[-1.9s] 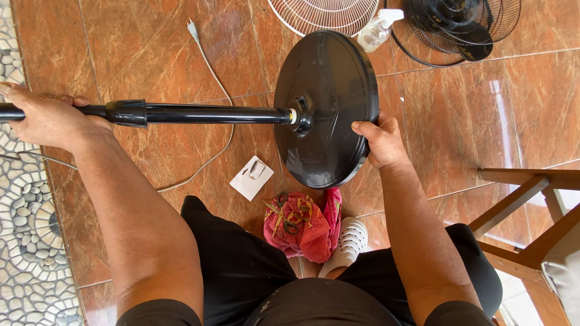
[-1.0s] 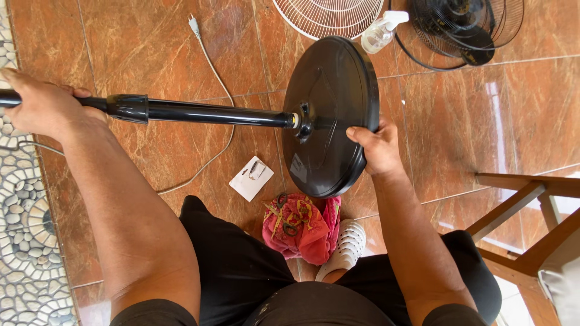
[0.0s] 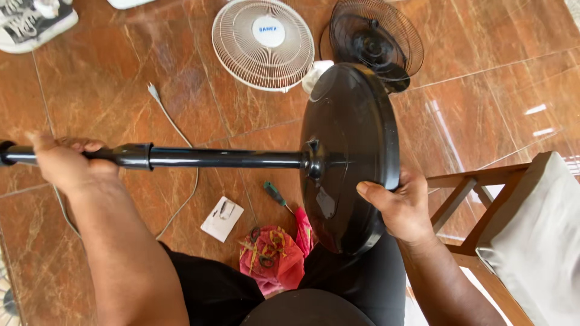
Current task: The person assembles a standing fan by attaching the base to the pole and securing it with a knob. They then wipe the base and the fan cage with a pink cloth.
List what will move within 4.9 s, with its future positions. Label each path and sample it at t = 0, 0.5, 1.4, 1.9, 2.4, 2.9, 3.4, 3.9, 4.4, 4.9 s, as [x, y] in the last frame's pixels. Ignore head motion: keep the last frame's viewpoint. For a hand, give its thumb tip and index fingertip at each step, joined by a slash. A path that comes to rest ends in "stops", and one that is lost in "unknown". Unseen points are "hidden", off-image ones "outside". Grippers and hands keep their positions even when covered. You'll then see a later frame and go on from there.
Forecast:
black fan pole: [134, 157] [142, 139] [112, 148] [160, 129] [182, 131] [165, 165] [158, 165] [155, 171] [145, 192] [158, 178]
round black fan base: [349, 158] [368, 150] [207, 183] [188, 191] [177, 184] stops
left hand: [31, 136]/[55, 143] [30, 116]/[58, 134] [17, 103]/[35, 119] [116, 82]/[120, 104] [149, 100]/[149, 121] [170, 121]/[156, 135] [154, 127]/[143, 144] [188, 145]/[176, 146] [151, 157]/[149, 161] [173, 151]/[166, 148]
right hand: [365, 187]/[365, 176] [389, 179]/[387, 167] [249, 182]/[250, 185] [233, 190]/[244, 197] [191, 195]/[197, 171] [159, 185]/[172, 176] [160, 188]/[167, 177] [154, 190]/[165, 179] [154, 199]/[156, 191] [158, 184]/[168, 173]

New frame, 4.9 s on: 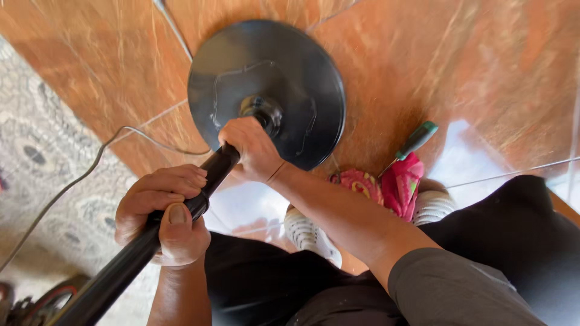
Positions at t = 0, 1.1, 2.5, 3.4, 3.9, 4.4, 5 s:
black fan pole: [193, 201] [188, 182] [127, 202] [142, 217] [165, 212] [161, 177] [125, 196]
round black fan base: [266, 98] [266, 98] [266, 98] [266, 98] [266, 98] [270, 113] [268, 128]
left hand: [176, 205]/[167, 195] [148, 185]/[149, 190] [5, 178]/[33, 188] [31, 188]/[73, 204] [99, 187]/[108, 200] [195, 158]/[170, 158] [149, 172]/[128, 172]
right hand: [222, 156]/[228, 147] [207, 159]/[212, 151] [332, 133]/[334, 126] [338, 146]/[343, 141] [336, 141]/[345, 137] [336, 122]/[341, 137] [323, 134]/[330, 134]

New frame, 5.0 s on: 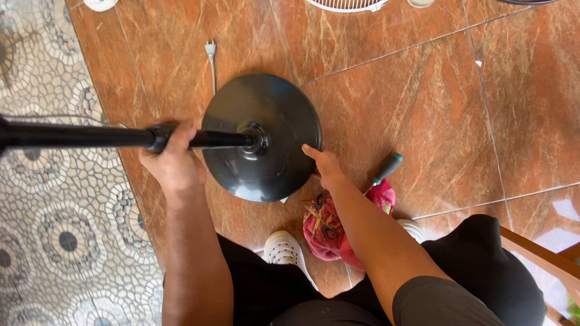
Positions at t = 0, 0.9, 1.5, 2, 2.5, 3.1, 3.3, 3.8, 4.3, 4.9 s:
black fan pole: [161, 138] [164, 122] [211, 108] [213, 111] [205, 117] [203, 140] [209, 142] [181, 147] [171, 141] [192, 150]
round black fan base: [262, 138] [344, 88] [369, 123] [364, 111] [354, 116] [352, 123] [350, 127] [340, 132] [345, 129] [342, 136]
pink patterned cloth: [333, 226] [333, 226] [333, 226] [333, 226] [333, 226] [333, 226] [333, 226] [325, 233] [334, 224] [475, 179]
left hand: [186, 121]/[169, 118] [174, 107]/[177, 108] [211, 99]/[215, 101] [212, 99]/[220, 98] [252, 105]/[273, 109] [335, 210]/[331, 161] [354, 215]/[330, 134] [359, 191]/[320, 131] [364, 151]/[326, 100] [354, 142]/[332, 112]
right hand: [307, 143]/[311, 149] [357, 126]/[359, 106] [351, 150]/[357, 136] [345, 149]/[353, 132] [328, 148]/[337, 133] [352, 132]/[347, 132] [392, 128]/[382, 135] [341, 198]/[338, 196] [355, 228]/[349, 223] [502, 186]/[507, 163]

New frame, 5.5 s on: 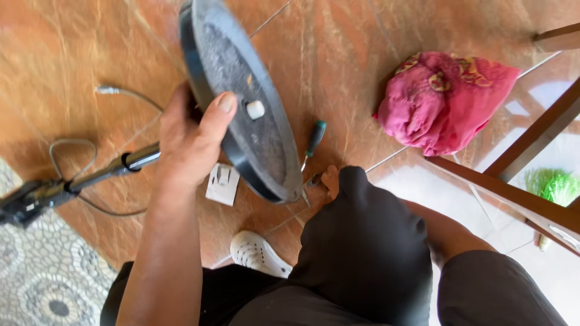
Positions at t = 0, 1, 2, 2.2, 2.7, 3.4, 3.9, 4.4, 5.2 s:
black fan pole: [124, 164] [115, 153] [120, 164] stops
round black fan base: [243, 104] [255, 96] [260, 106] [263, 105] [261, 105] [259, 106] [256, 104] stops
black locking knob: hidden [321, 129] [269, 110] [271, 111] [272, 110] [268, 109] [267, 111] stops
left hand: [233, 97]/[219, 80] [244, 88]/[228, 69] [221, 133]/[215, 126] [223, 134]/[217, 127] [222, 135]/[214, 128] stops
right hand: [333, 183]/[332, 172] [317, 139]/[316, 128] [274, 124]/[262, 102] [275, 122]/[262, 103] [269, 125]/[268, 99] [262, 110]/[266, 105] [288, 82]/[277, 111] [259, 120]/[263, 104] [262, 100]/[273, 121]

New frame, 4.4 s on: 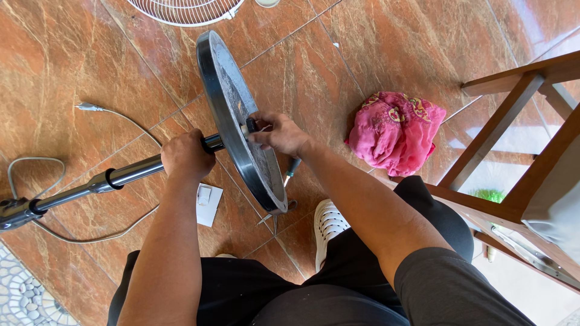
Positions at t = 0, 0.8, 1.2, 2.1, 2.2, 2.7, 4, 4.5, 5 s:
right hand: [248, 136]/[250, 123] [251, 118]/[259, 139] [250, 131]/[253, 124] [252, 115]/[259, 134] [252, 113]/[259, 132] [252, 139]/[249, 119] [250, 134]/[252, 122] [253, 113]/[257, 125] [261, 107]/[257, 132]

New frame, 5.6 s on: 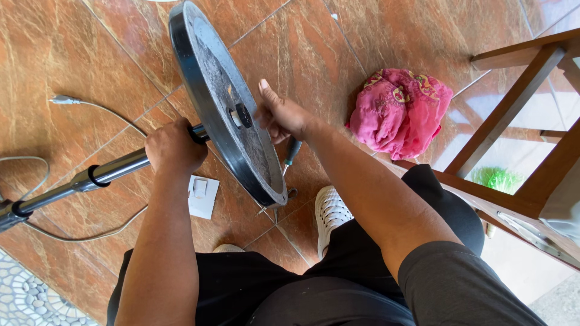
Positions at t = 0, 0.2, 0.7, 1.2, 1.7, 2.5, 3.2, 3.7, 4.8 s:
black fan pole: [90, 178] [91, 180] [91, 179] [93, 181] [91, 176] [91, 182] [96, 183] [87, 183] [87, 193]
round black fan base: [227, 106] [228, 107] [225, 105] [227, 108] [231, 105] [228, 111] [231, 118] [231, 121] [232, 133]
black locking knob: [244, 115] [243, 116] [241, 114] [241, 118] [242, 115] [241, 121] [240, 124] [233, 120] [238, 134]
right hand: [264, 79]/[258, 119] [260, 83]/[262, 131] [257, 82]/[256, 124] [242, 102]/[249, 110] [238, 111]/[242, 109] [242, 106]/[248, 115] [234, 115]/[238, 113] [233, 126]/[236, 123] [236, 122]/[245, 131]

